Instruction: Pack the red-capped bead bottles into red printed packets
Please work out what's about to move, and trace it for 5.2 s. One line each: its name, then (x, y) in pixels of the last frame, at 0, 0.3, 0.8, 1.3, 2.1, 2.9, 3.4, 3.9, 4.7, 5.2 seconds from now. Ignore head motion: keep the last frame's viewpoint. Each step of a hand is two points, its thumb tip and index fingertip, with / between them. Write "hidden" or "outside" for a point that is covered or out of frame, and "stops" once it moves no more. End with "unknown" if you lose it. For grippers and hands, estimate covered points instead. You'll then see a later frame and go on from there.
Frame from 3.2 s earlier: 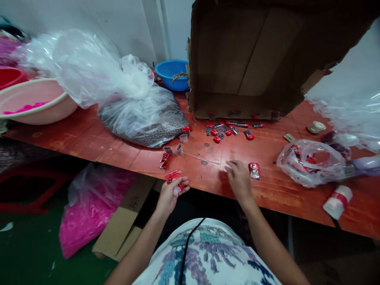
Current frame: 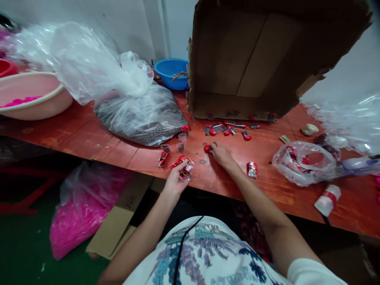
stack of red printed packets: (182, 166) (184, 166) (186, 166) (187, 165) (191, 166) (200, 174) (198, 164) (185, 162) (187, 165) (190, 165)
red-capped bead bottle: (210, 149) (205, 167) (202, 174) (205, 174) (208, 174) (228, 166) (249, 171) stops
left hand: (187, 162)/(185, 161) (189, 161)/(186, 161) (197, 165)/(193, 164) (201, 167)/(195, 167) (208, 174)/(202, 165) (208, 173)/(207, 167) (209, 166)/(206, 162) (192, 158)/(189, 157) (192, 159)/(191, 159) (199, 163)/(196, 162)
right hand: (211, 150)/(210, 149) (208, 166)/(205, 160) (206, 173)/(204, 168) (206, 176)/(204, 169) (208, 180)/(207, 170) (232, 172)/(232, 165) (212, 168)/(209, 162) (213, 140)/(208, 135) (210, 159)/(212, 153) (217, 162)/(218, 155)

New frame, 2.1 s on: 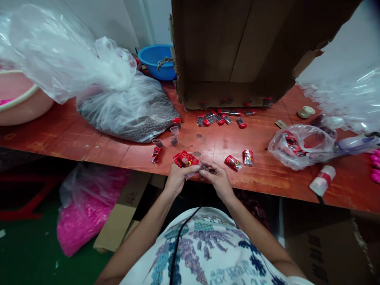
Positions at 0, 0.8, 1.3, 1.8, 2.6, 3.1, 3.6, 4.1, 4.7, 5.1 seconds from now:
stack of red printed packets: (182, 160) (193, 167) (190, 157) (176, 156) (180, 159) (181, 159) (180, 158) (179, 158) (182, 157) (184, 158)
red-capped bead bottle: (202, 165) (223, 157) (244, 159) stops
red-capped bead bottle: hidden hidden hidden hidden (206, 153) (205, 159) (204, 158) (201, 165) (203, 164) (206, 166)
left hand: (200, 167)/(194, 157) (202, 165)/(200, 159) (202, 157)/(198, 154) (184, 151)/(181, 151) (185, 152)/(183, 153) (191, 155)/(188, 155) (192, 157)/(189, 155) (197, 163)/(190, 154) (199, 162)/(194, 158) (200, 161)/(196, 157)
right hand: (201, 172)/(200, 162) (226, 162)/(226, 155) (205, 160)/(201, 154) (206, 131)/(200, 126) (203, 150)/(206, 145) (209, 153)/(210, 146) (208, 156)/(213, 154) (203, 164)/(202, 161) (204, 167)/(204, 163) (202, 169)/(205, 164)

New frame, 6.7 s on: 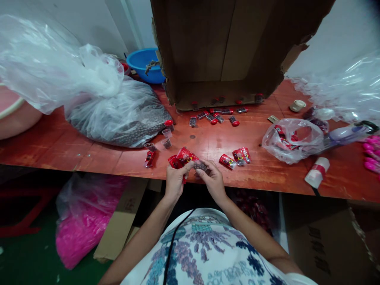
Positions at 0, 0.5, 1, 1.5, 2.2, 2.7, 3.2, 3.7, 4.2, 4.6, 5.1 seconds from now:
stack of red printed packets: (176, 162) (181, 162) (184, 164) (190, 165) (192, 167) (201, 170) (208, 171) (190, 161) (179, 157) (176, 156) (176, 155)
bead bottle in red packet: (227, 162) (227, 162) (227, 162) (227, 162) (227, 162) (237, 157) hidden hidden hidden hidden hidden
red-capped bead bottle: (199, 164) (200, 164) (201, 164) (204, 165) (214, 159) (232, 160) hidden hidden hidden hidden hidden
red-capped bead bottle: (192, 121) (192, 121) (192, 121) (192, 121) (192, 121) (192, 121) (192, 121) (192, 121) (191, 121) (187, 117) (199, 157)
left hand: (192, 162)/(186, 166) (198, 165)/(191, 168) (201, 168)/(196, 168) (206, 169)/(202, 171) (202, 164)/(201, 163) (204, 173)/(204, 165) (213, 174)/(212, 170) (200, 162)/(197, 159) (185, 152)/(184, 154) (181, 151)/(180, 153) (182, 150)/(180, 150)
right hand: (199, 171)/(199, 160) (199, 172)/(202, 164) (201, 174)/(201, 163) (203, 175)/(204, 162) (219, 166)/(219, 157) (228, 166)/(230, 152) (274, 209)/(278, 197) (206, 162)/(201, 156) (190, 119)/(192, 115) (185, 117)/(187, 115) (200, 159)/(199, 153)

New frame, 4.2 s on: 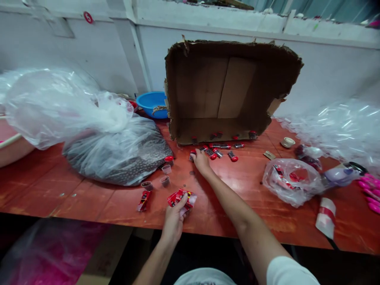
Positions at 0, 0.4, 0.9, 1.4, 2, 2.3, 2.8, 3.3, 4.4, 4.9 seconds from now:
stack of red printed packets: (181, 200) (178, 199) (179, 198) (178, 202) (181, 205) (183, 205) (187, 202) (193, 205) (177, 196) (178, 202)
red-capped bead bottle: (193, 156) (189, 152) (202, 200) (202, 207) (204, 210) (204, 210) (205, 204) (232, 199) hidden (236, 200)
red-capped bead bottle: hidden hidden hidden hidden hidden hidden hidden hidden (207, 162) (201, 191)
left hand: (188, 195)/(186, 196) (184, 193)/(182, 194) (185, 192)/(183, 192) (187, 197)/(186, 196) (200, 210)/(195, 203) (204, 213)/(198, 205) (205, 209)/(203, 200) (203, 204)/(200, 197) (185, 191)/(182, 190) (185, 194)/(185, 195)
right hand: (193, 155)/(194, 150) (188, 154)/(190, 151) (205, 205)/(204, 196) (205, 212)/(203, 202) (206, 219)/(203, 205) (209, 218)/(206, 208) (209, 222)/(209, 199) (230, 200)/(230, 192) (207, 168)/(203, 161) (202, 192)/(200, 191)

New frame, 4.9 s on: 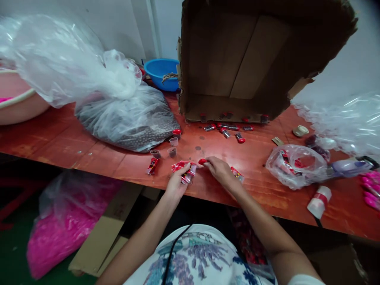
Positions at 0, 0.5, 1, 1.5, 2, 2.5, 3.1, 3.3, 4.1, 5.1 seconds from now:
stack of red printed packets: (183, 169) (185, 171) (185, 171) (188, 169) (189, 168) (196, 170) (196, 172) (198, 174) (200, 171) (180, 165)
red-capped bead bottle: (205, 163) (207, 174) (204, 180) (207, 176) (207, 177) (216, 178) (210, 177) (210, 178) (232, 174) (235, 176)
red-capped bead bottle: (224, 132) (224, 132) (224, 132) (224, 132) (224, 132) (224, 132) (224, 132) (224, 132) (224, 132) (213, 146)
left hand: (190, 164)/(190, 164) (194, 167)/(191, 166) (198, 170)/(194, 169) (205, 177)/(201, 171) (206, 176)/(201, 166) (212, 179)/(208, 173) (211, 179)/(208, 176) (212, 184)/(210, 178) (209, 175)/(205, 173) (188, 160)/(185, 159)
right hand: (206, 164)/(204, 163) (210, 172)/(207, 168) (206, 179)/(201, 173) (207, 184)/(206, 169) (210, 184)/(210, 174) (214, 184)/(216, 175) (212, 187)/(214, 174) (209, 190)/(210, 173) (227, 174)/(226, 169) (214, 150)/(211, 147)

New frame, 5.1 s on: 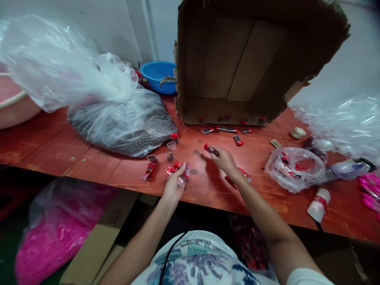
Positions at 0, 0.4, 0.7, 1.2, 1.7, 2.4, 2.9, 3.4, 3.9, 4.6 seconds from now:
stack of red printed packets: (178, 171) (182, 175) (182, 175) (182, 175) (184, 176) (189, 176) (187, 175) (185, 181) (191, 178) (196, 181)
red-capped bead bottle: (211, 150) (202, 176) (204, 180) (205, 185) (207, 186) (209, 188) (209, 188) (204, 190) (208, 187) (211, 186)
left hand: (186, 165)/(183, 165) (190, 167)/(188, 168) (192, 169)/(189, 170) (196, 174)/(191, 173) (201, 183)/(197, 177) (207, 184)/(203, 180) (200, 176)/(197, 173) (195, 174)/(196, 175) (210, 189)/(204, 181) (213, 190)/(210, 185)
right hand: (213, 154)/(209, 151) (203, 182)/(200, 174) (204, 185)/(202, 175) (205, 189)/(204, 176) (207, 191)/(205, 178) (209, 194)/(208, 177) (212, 194)/(207, 181) (210, 196)/(204, 184) (211, 194)/(211, 188) (209, 194)/(210, 180)

